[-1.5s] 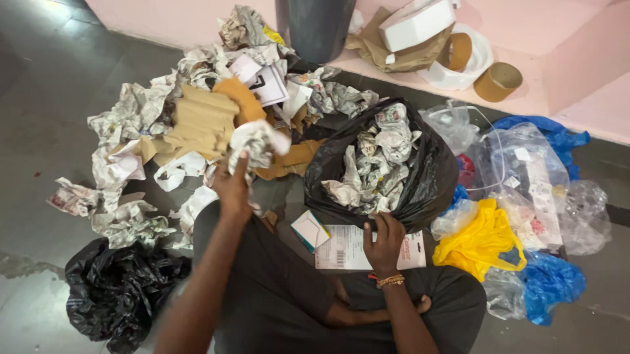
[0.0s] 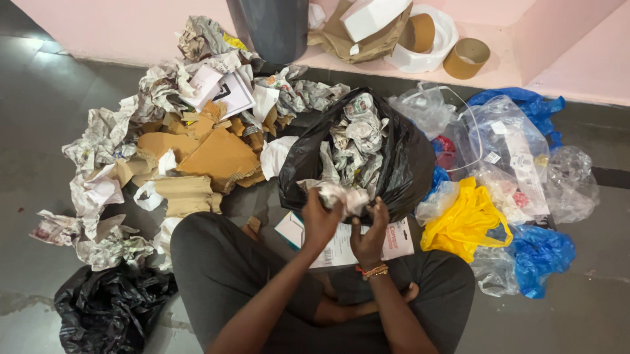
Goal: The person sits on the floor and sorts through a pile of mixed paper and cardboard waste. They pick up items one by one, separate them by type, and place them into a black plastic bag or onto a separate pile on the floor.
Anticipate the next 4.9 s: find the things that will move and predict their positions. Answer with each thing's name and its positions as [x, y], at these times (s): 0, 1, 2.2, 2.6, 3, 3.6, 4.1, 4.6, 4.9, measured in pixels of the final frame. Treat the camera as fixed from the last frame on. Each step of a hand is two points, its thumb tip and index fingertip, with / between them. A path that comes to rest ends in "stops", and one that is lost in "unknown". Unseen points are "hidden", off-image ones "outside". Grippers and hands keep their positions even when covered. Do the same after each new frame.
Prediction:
crumpled newspaper ball: [337, 197] [321, 190] [321, 190] [321, 190] [321, 190] [321, 190] hidden hidden hidden
small cardboard scrap: [252, 227] hidden [313, 226] [360, 182] hidden hidden hidden hidden hidden
tan corrugated cardboard sheet: [187, 196] [187, 196] [187, 196] [187, 196] [205, 196] [207, 163] [323, 159] [349, 177] [347, 169]
left hand: [341, 197]/[326, 187] [266, 212]/[256, 212] [310, 223]/[315, 221] [252, 179]/[249, 177] [199, 184]/[186, 172] [176, 151]/[180, 153] [294, 161]/[297, 158] [281, 172]/[264, 164] [298, 196]/[298, 200]
right hand: [356, 219]/[378, 206] [349, 219]/[360, 206] [310, 230]/[312, 212] [357, 188]/[380, 166] [346, 215]/[354, 201] [349, 217]/[358, 206] [343, 222]/[357, 207] [334, 217]/[342, 200] [330, 195]/[323, 174]

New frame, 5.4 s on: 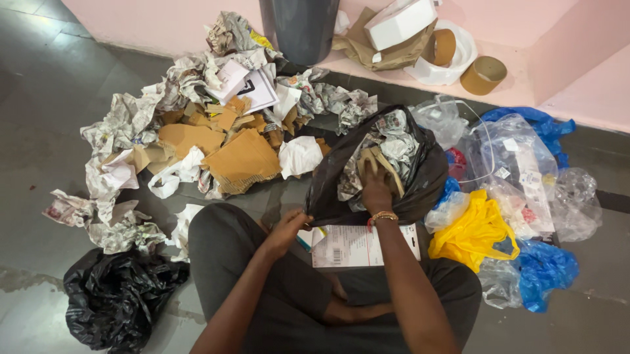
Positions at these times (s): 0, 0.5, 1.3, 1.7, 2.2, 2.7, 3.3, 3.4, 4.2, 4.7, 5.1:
crumpled black plastic bag: [122, 298] [122, 298] [122, 298] [122, 298] [122, 298] [122, 298] [122, 298] [122, 298] [122, 298] [122, 298] [130, 283]
tan corrugated cardboard sheet: [380, 169] [363, 167] [361, 168] [351, 165] stops
crumpled newspaper piece: [182, 235] [182, 235] [161, 188] [274, 189] [312, 199] [369, 165] stops
white crumpled paper: [190, 213] [190, 213] [152, 177] [281, 165] [283, 170] [273, 165] [307, 192] [325, 189] [345, 186] stops
long crumpled newspaper sheet: [99, 185] [99, 185] [99, 185] [99, 185] [99, 185] [99, 185] [99, 185] [99, 185] [99, 185] [99, 185] [122, 197]
crumpled newspaper with red print: [70, 209] [70, 209] [70, 209] [70, 209] [70, 209] [70, 209] [70, 209] [70, 209] [70, 209] [70, 209] [118, 225]
left hand: [306, 217]/[310, 220] [235, 201]/[233, 194] [167, 187]/[155, 181] [255, 162]/[272, 164] [278, 168]/[274, 164] [267, 162]/[273, 155] [307, 196]/[314, 194] [301, 184]/[308, 184] [266, 169]/[260, 164] [135, 207]/[77, 213] [186, 211]/[175, 212]
right hand: [366, 185]/[367, 161] [358, 180]/[366, 169] [356, 184]/[364, 173] [300, 204]/[313, 180] [306, 214]/[322, 191] [369, 178]/[387, 161] [315, 213]/[313, 193] [335, 201]/[339, 186] [350, 219]/[365, 208] [355, 222]/[371, 211] [350, 221]/[365, 210]

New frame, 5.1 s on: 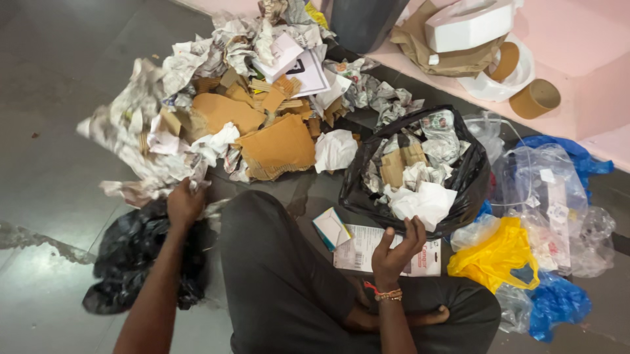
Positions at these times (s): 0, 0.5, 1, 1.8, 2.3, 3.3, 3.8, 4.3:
open black garbage bag: [415, 172] [415, 172] [415, 172] [415, 172] [415, 172] [436, 172] [431, 163] [431, 163]
crumpled black plastic bag: [146, 258] [195, 181] [291, 153] stops
long crumpled newspaper sheet: [143, 162] [277, 149] [374, 200] [487, 203] [420, 158] [411, 174] [431, 152] [431, 152]
newspaper wad with yellow print: hidden [282, 173] [306, 195] hidden hidden [337, 224] [322, 183] [369, 195]
crumpled newspaper with red print: [133, 191] [224, 200] [331, 212] hidden hidden [312, 194] hidden hidden
left hand: [203, 184]/[190, 183] [283, 153]/[287, 152] [309, 180]/[318, 167] [328, 181]/[336, 170] [365, 187]/[344, 164] [351, 201]/[355, 200] [303, 159]/[318, 161] [339, 170]/[351, 172]
right hand: [390, 228]/[408, 219] [385, 226]/[403, 215] [385, 212]/[386, 206] [524, 237]/[541, 227] [403, 194]/[396, 164] [397, 178]/[416, 156] [385, 180]/[420, 153] [363, 209]/[366, 187]

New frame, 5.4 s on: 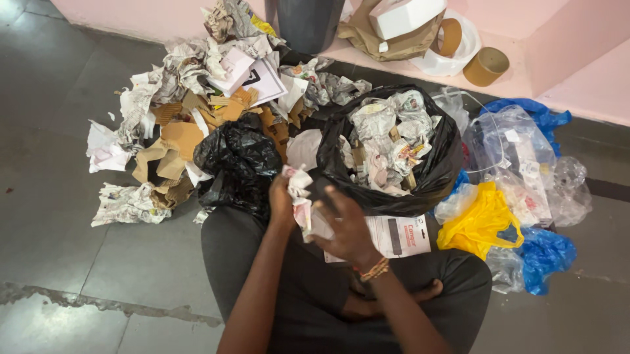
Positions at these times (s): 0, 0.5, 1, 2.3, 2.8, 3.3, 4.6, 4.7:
crumpled newspaper with red print: [298, 194] [361, 201] [435, 146] [374, 89] stops
crumpled white tissue sheet: [304, 148] [304, 148] [304, 148] [318, 188] [378, 187] [388, 125] stops
left hand: [287, 176]/[297, 173] [304, 180]/[326, 194] [326, 196]/[319, 190] [301, 192]/[310, 179] [294, 181]/[302, 182] [310, 151]/[306, 145] [293, 164]/[300, 169] [296, 166]/[303, 170]
right hand: [309, 231]/[319, 201] [364, 199]/[367, 186] [414, 160]/[429, 141] [328, 215]/[342, 186] [388, 189]/[388, 194] [401, 165]/[411, 152] [364, 192]/[381, 170] [355, 198]/[373, 172]

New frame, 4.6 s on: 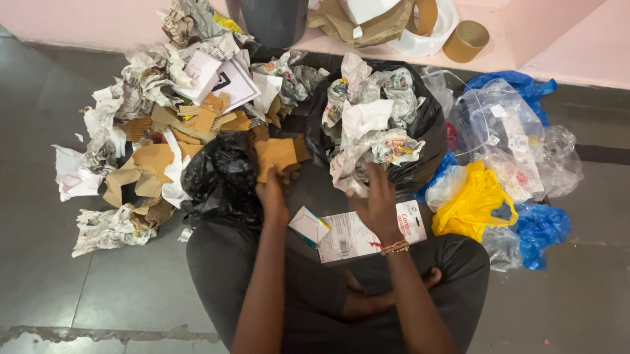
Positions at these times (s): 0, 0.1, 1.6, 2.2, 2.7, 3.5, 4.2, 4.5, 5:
open black garbage bag: [377, 130] [377, 130] [377, 130] [377, 130] [377, 130] [377, 127] [377, 134] [382, 144] [377, 146]
wide crumpled newspaper piece: [111, 229] [111, 229] [154, 233] [305, 205] [361, 167] [359, 130] [371, 134] [367, 142] [358, 162]
left hand: [273, 167]/[282, 172] [276, 170]/[285, 173] [121, 214]/[134, 226] [297, 191]/[301, 166] [280, 151]/[277, 159] [315, 146]/[295, 137] [326, 186]/[319, 201] [339, 227]/[330, 237] [328, 210]/[321, 225]
right hand: [348, 191]/[363, 167] [340, 199]/[355, 170] [356, 200]/[370, 183] [290, 213]/[312, 166] [367, 167]/[372, 166] [359, 155]/[383, 132] [358, 163]/[355, 146] [353, 167]/[361, 152] [371, 175]/[369, 140]

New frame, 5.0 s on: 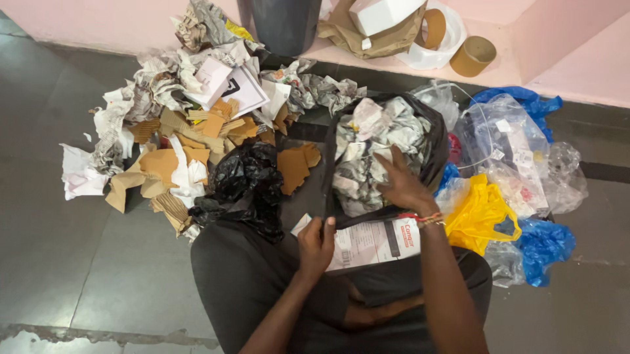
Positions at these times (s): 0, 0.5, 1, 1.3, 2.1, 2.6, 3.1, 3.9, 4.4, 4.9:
open black garbage bag: [384, 159] [386, 163] [401, 167] [378, 166] [378, 165] [380, 164] [378, 162] [364, 165] [371, 165] [375, 157]
tan corrugated cardboard sheet: hidden hidden hidden hidden hidden hidden hidden hidden [393, 167] [418, 149]
left hand: [332, 219]/[324, 235] [324, 200]/[318, 211] [331, 216]/[321, 220] [296, 158]/[291, 163] [289, 155]/[291, 153] [294, 158]/[297, 157] [301, 158]/[302, 159] [296, 157]/[298, 155] stops
right hand: [375, 186]/[374, 151] [457, 161]/[464, 153] [508, 152]/[526, 132] [451, 121]/[455, 113] [338, 179]/[357, 147] [342, 172]/[362, 145] [342, 154]/[367, 129] [362, 162]/[362, 156] [392, 180]/[405, 170] [445, 149]/[450, 142]

